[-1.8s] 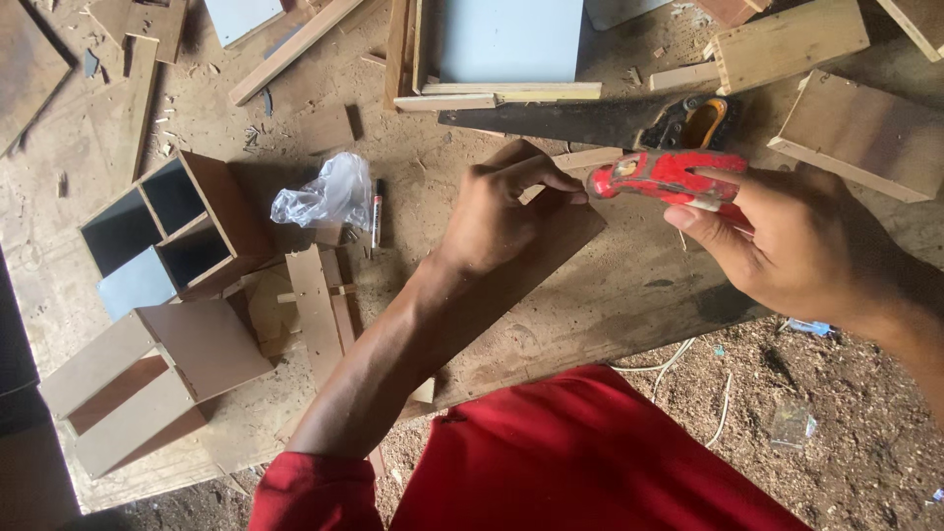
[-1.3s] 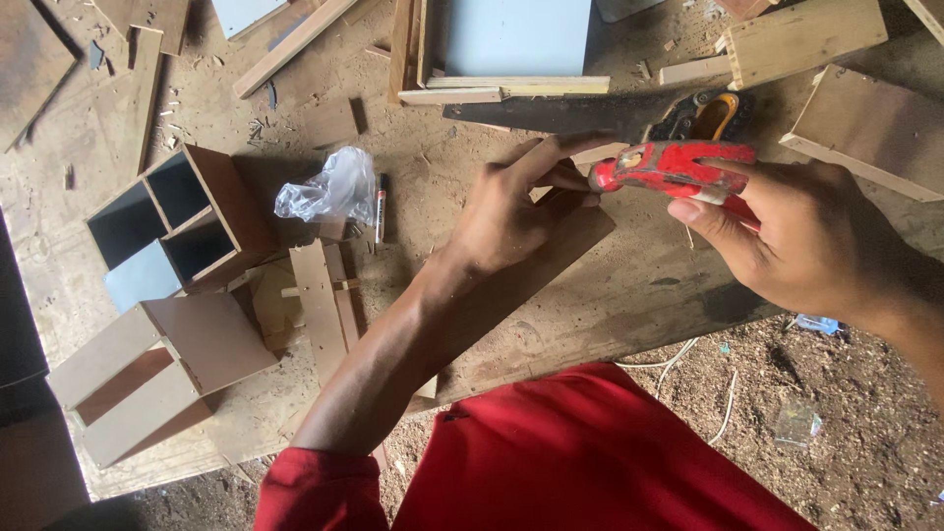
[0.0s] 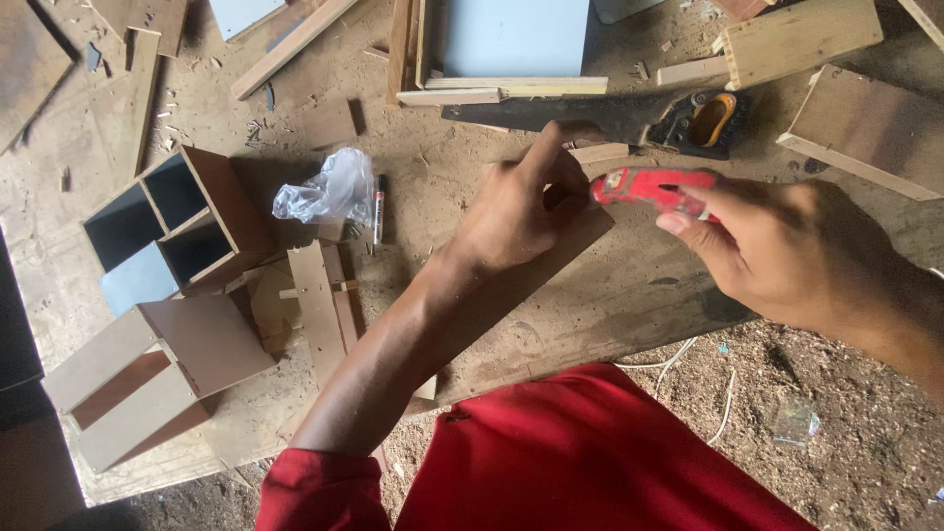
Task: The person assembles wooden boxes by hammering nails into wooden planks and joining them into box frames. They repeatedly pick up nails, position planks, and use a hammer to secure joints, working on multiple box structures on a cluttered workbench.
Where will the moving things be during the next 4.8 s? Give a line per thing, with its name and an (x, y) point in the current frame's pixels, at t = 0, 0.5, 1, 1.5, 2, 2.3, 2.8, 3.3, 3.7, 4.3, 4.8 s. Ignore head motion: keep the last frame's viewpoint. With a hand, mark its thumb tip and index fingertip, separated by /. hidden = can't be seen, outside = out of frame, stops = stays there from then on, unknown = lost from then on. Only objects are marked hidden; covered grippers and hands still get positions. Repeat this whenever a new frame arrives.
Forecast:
red claw hammer: (664, 189) (688, 169) (700, 164) (693, 172) (678, 171) (673, 175) (667, 183) (663, 177) (680, 179) (687, 191) (667, 193)
left hand: (586, 213)/(585, 145) (522, 207)/(554, 173) (595, 212)/(584, 209) (585, 203)/(593, 196) (574, 202)/(596, 196) (581, 200)/(596, 191) (576, 203)/(593, 189) (534, 200)/(559, 170) (529, 216)/(538, 172) (555, 201)/(570, 182) (570, 212)/(590, 231)
right hand: (664, 235)/(673, 202) (679, 208)/(688, 194) (696, 206)/(698, 181) (689, 215)/(692, 191) (672, 212)/(683, 195) (667, 215)/(680, 187) (664, 227)/(670, 198) (672, 221)/(682, 191) (670, 218)/(687, 201) (659, 235)/(664, 219) (664, 230)/(674, 233)

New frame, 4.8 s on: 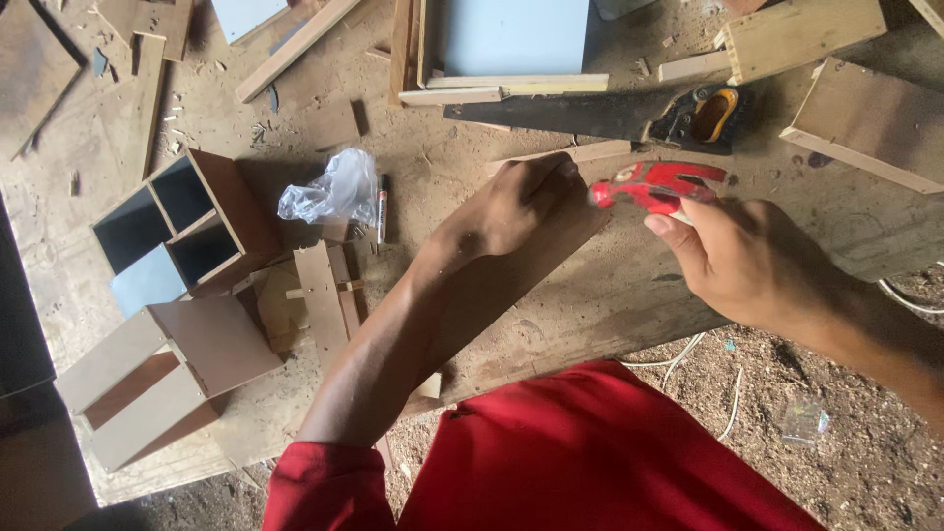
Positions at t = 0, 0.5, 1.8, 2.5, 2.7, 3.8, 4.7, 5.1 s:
red claw hammer: (659, 187) (707, 202) (674, 158) (809, 154) (940, 184) (555, 185) (486, 215) (484, 203)
long wooden box frame: (507, 282) (504, 282) (501, 291) (603, 244) (595, 244) (701, 274) (622, 225) (623, 222)
left hand: (562, 207)/(583, 226) (571, 216)/(577, 188) (581, 192)/(572, 165) (482, 306)/(507, 188) (380, 363)/(281, 285) (452, 303)/(433, 253) (429, 276)/(420, 269) (387, 251)/(383, 255)
right hand: (657, 225)/(667, 228) (658, 224)/(661, 208) (677, 197)/(683, 195) (774, 197)/(781, 155) (925, 152)/(890, 137) (543, 275)/(507, 194) (478, 265)/(480, 195) (474, 262)/(481, 204)

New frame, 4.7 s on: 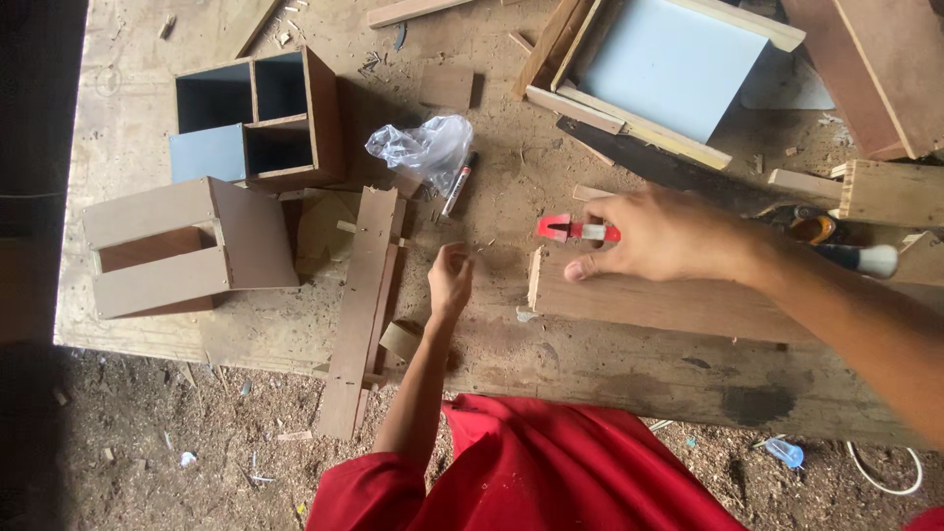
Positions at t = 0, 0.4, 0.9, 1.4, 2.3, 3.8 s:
red claw hammer: (593, 232) (597, 220) (598, 220) (583, 219) (572, 210) (569, 209)
long wooden box frame: (723, 302) (727, 301) (735, 303) (714, 304) (703, 295) (705, 309)
left hand: (469, 255)/(462, 244) (440, 213)/(432, 214) (440, 216)/(437, 226) (452, 233)/(444, 232) (468, 230)/(469, 222) (507, 277)/(511, 262)
right hand: (571, 274)/(588, 210) (568, 270)/(587, 219) (565, 277)/(579, 200) (542, 281)/(537, 189) (537, 271)/(527, 207) (546, 269)/(570, 220)

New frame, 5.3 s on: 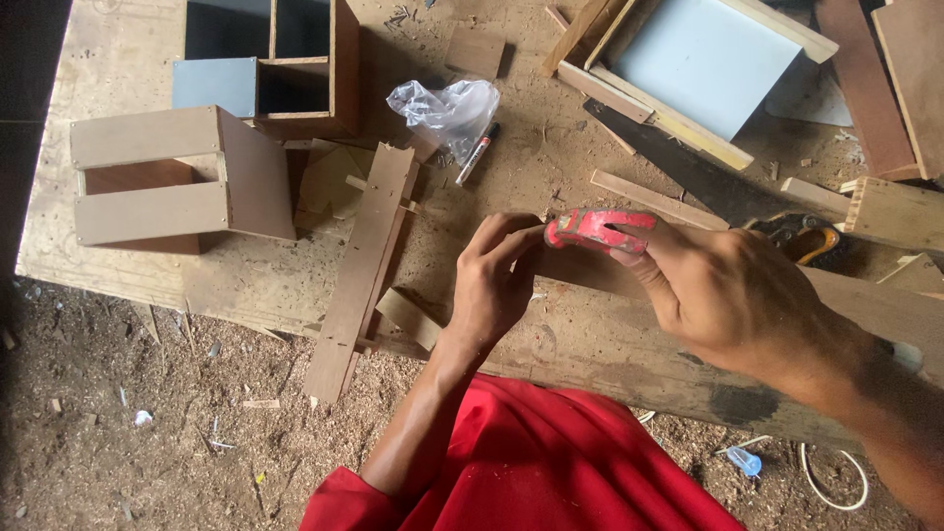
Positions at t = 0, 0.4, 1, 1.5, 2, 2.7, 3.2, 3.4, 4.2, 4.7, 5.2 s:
red claw hammer: (608, 233) (618, 223) (606, 241) (595, 241) (604, 240) (614, 230) (603, 246) (603, 242) (674, 241) (643, 281) (643, 255)
long wooden box frame: (745, 292) (744, 292) (748, 293) (752, 301) (749, 298) (753, 288) (750, 292) (755, 293) (764, 296) stops
left hand: (539, 251)/(551, 226) (536, 252)/(548, 227) (534, 252)/(546, 226) (526, 253)/(538, 224) (541, 248)/(549, 194) (555, 252)/(576, 213) (587, 270)/(565, 206) (588, 270)/(561, 205) (590, 309)/(559, 201) (570, 249)/(561, 209) (571, 247)/(563, 213)
right hand: (633, 261)/(623, 224) (633, 255)/(633, 225) (620, 273)/(617, 235) (613, 271)/(611, 250) (622, 272)/(613, 244) (644, 261)/(636, 232) (639, 275)/(618, 244) (627, 273)/(632, 250) (669, 264)/(662, 265) (621, 316)/(626, 283) (624, 288)/(625, 275)

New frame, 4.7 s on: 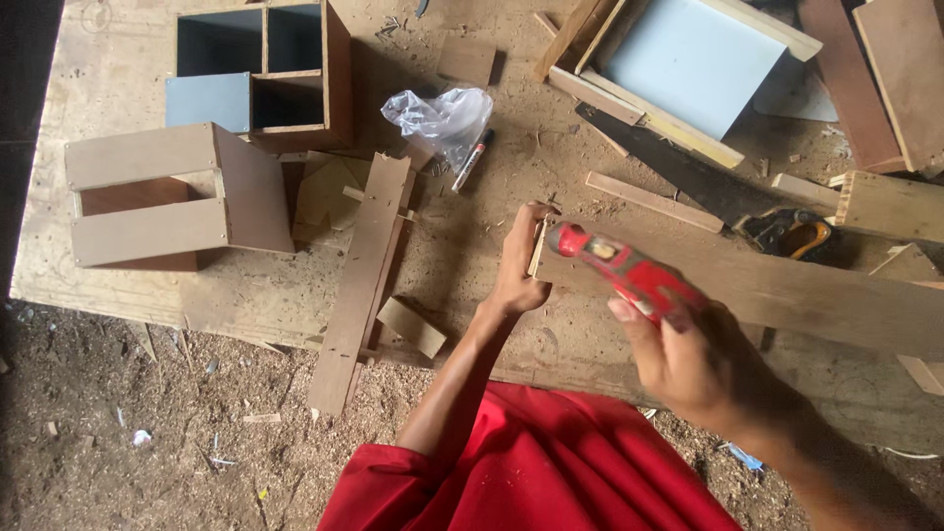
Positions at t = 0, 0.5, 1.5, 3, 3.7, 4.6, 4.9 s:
red claw hammer: (634, 276) (633, 252) (615, 222) (620, 218) (605, 192) (584, 241) (615, 264)
left hand: (562, 250)/(552, 211) (563, 248)/(555, 216) (574, 256)/(557, 203) (560, 250)/(579, 242) (591, 276)/(567, 209) (588, 274)/(570, 207) (594, 295)/(574, 203)
right hand: (614, 311)/(618, 279) (617, 285)/(617, 272) (621, 243)/(634, 221) (629, 234)/(645, 215) (614, 226)/(605, 179) (585, 275)/(591, 228) (598, 286)/(617, 253)

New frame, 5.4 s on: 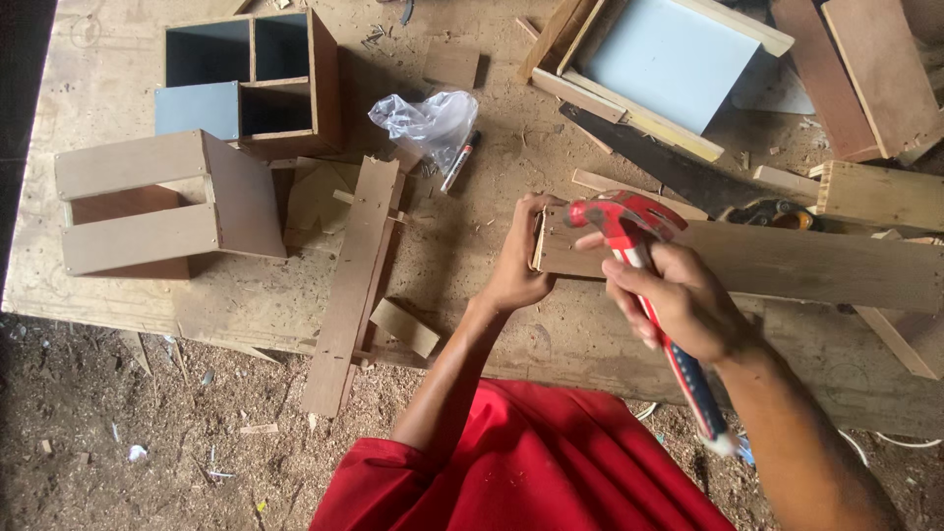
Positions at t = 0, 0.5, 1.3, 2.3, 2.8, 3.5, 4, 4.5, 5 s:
red claw hammer: (637, 263) (611, 136) (577, 126) (623, 167) (598, 239) (628, 234) (599, 245) (677, 234) (695, 243)
long wooden box frame: (749, 261) (743, 262) (739, 271) (745, 265) (746, 270) (756, 269) (754, 266) (758, 285) (758, 309)
left hand: (562, 259)/(557, 204) (562, 254)/(558, 204) (561, 262)/(560, 210) (561, 254)/(564, 208) (576, 255)/(565, 204) (572, 250)/(567, 196) (579, 257)/(568, 194) (558, 287)/(577, 231) (552, 286)/(560, 277)
right hand: (615, 271)/(588, 253) (633, 140)/(624, 154) (590, 132)/(605, 159) (628, 217)/(634, 180) (622, 273)/(613, 245) (629, 270)/(625, 250) (618, 284)/(606, 252) (668, 259)/(676, 235) (682, 264)/(688, 240)

